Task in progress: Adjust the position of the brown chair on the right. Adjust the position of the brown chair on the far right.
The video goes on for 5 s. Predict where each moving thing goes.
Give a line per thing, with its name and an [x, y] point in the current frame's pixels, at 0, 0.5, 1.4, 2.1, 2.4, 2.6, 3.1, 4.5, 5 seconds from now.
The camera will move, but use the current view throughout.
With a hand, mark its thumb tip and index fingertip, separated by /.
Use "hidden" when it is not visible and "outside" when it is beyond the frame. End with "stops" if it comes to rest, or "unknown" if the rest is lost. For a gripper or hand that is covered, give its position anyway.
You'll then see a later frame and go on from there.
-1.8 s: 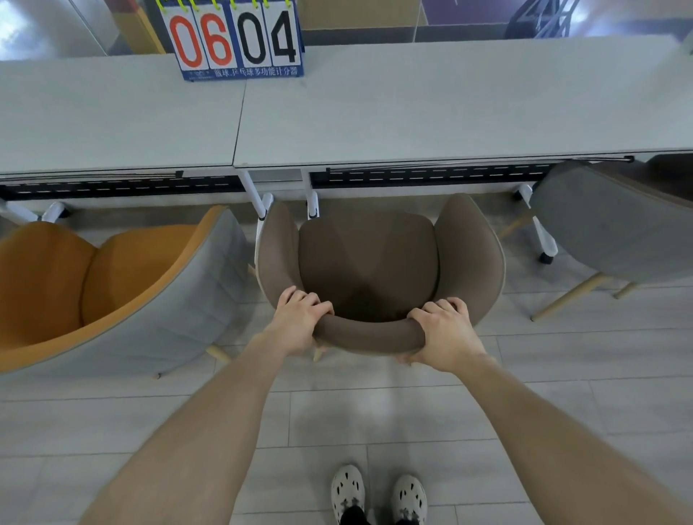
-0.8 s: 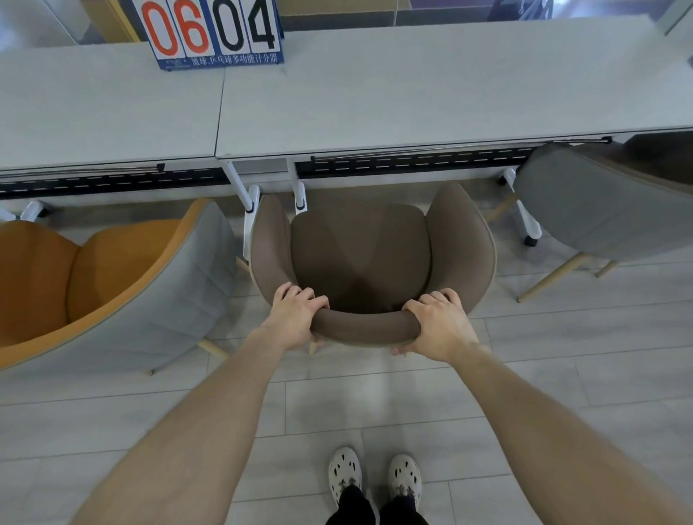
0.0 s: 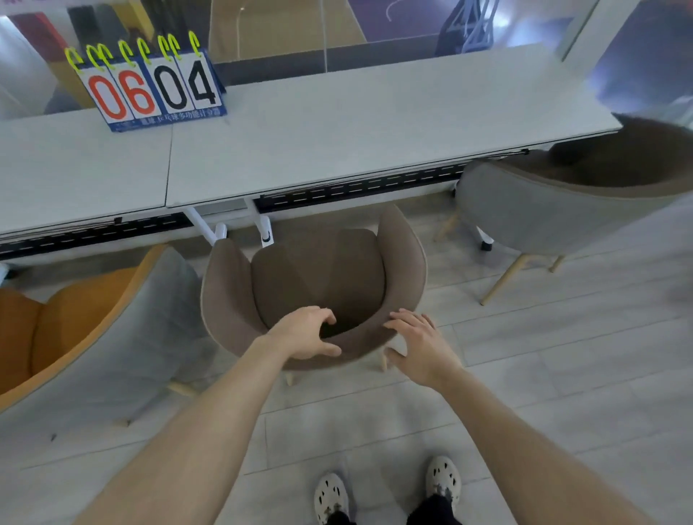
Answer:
brown tub chair with grey back: [574, 189] [574, 189] [574, 189] [571, 185] [575, 190] [577, 202] [583, 238] [556, 237] [556, 235]
left hand: [341, 351]/[334, 321] [509, 283]/[493, 262] [636, 203]/[615, 178] [633, 220]/[608, 200] [640, 230]/[617, 211] [640, 245]/[616, 224] [626, 294]/[602, 267] [592, 299]/[572, 273] [590, 298]/[568, 276]
right hand: [386, 351]/[384, 323] [600, 289]/[596, 272] outside [687, 201]/[660, 183] [692, 212]/[664, 192] outside/[666, 206] outside/[671, 257] [657, 287]/[636, 257] [654, 286]/[635, 258]

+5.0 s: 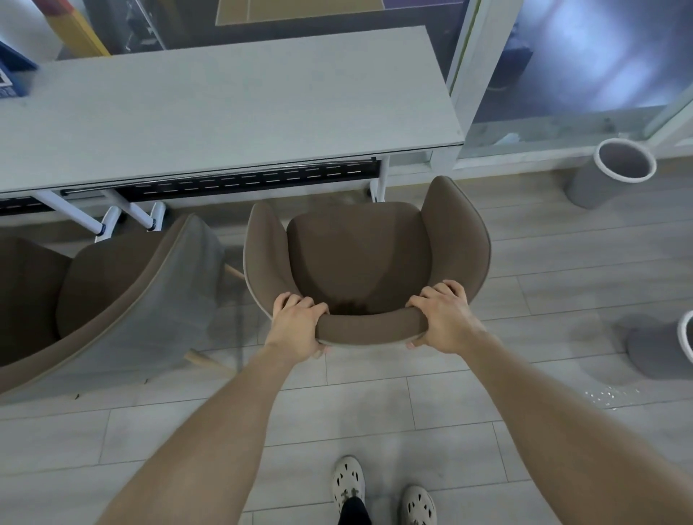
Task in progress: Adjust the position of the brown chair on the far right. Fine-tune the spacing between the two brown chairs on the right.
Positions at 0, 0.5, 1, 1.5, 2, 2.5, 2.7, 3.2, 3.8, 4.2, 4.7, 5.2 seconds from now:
brown tub chair with grey back: [365, 265] [366, 274] [365, 272] [369, 276] [369, 276] [369, 276] [369, 276] [369, 276] [362, 274] [357, 279] [356, 276] [356, 272]
left hand: [332, 353]/[323, 322] [335, 364]/[325, 332] [327, 366]/[324, 316] [222, 395]/[217, 363] [105, 400]/[112, 369] [88, 371]/[101, 339] [127, 360]/[137, 332] [298, 364]/[307, 305] [334, 363]/[336, 334] [323, 370]/[324, 340] [322, 367]/[330, 336] [324, 362]/[330, 333]
right hand: [403, 348]/[408, 309] [406, 361]/[410, 319] [384, 365]/[393, 319] [318, 368]/[315, 320] [223, 362]/[238, 316] [193, 368]/[219, 338] [234, 364]/[257, 328] [409, 370]/[420, 309] [418, 359]/[418, 318] [405, 369]/[409, 327] [409, 359]/[410, 319] [409, 356]/[411, 314]

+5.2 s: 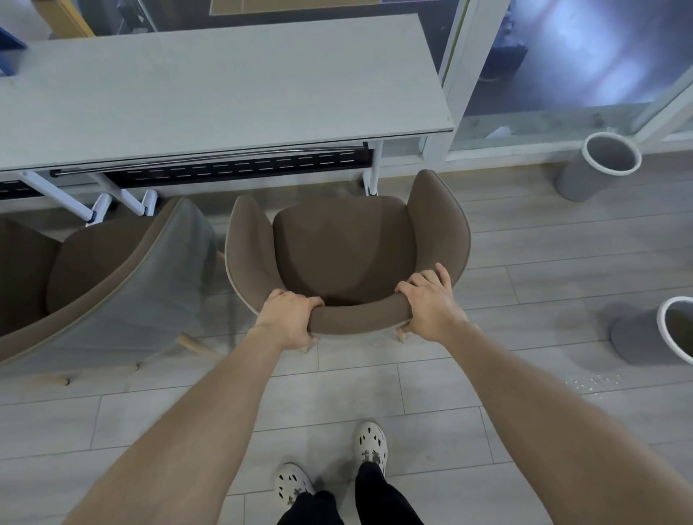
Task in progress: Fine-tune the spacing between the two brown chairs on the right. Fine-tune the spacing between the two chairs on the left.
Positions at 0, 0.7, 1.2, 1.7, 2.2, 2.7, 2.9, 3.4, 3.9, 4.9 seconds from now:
brown tub chair with grey back: [348, 258] [380, 251] [380, 251] [380, 251] [380, 251] [380, 251] [380, 251] hidden hidden hidden
left hand: [314, 339]/[320, 312] [183, 345]/[182, 313] outside outside outside outside outside outside outside outside
right hand: [397, 334]/[400, 294] [263, 333]/[273, 290] [85, 359]/[117, 316] outside outside outside outside outside outside outside

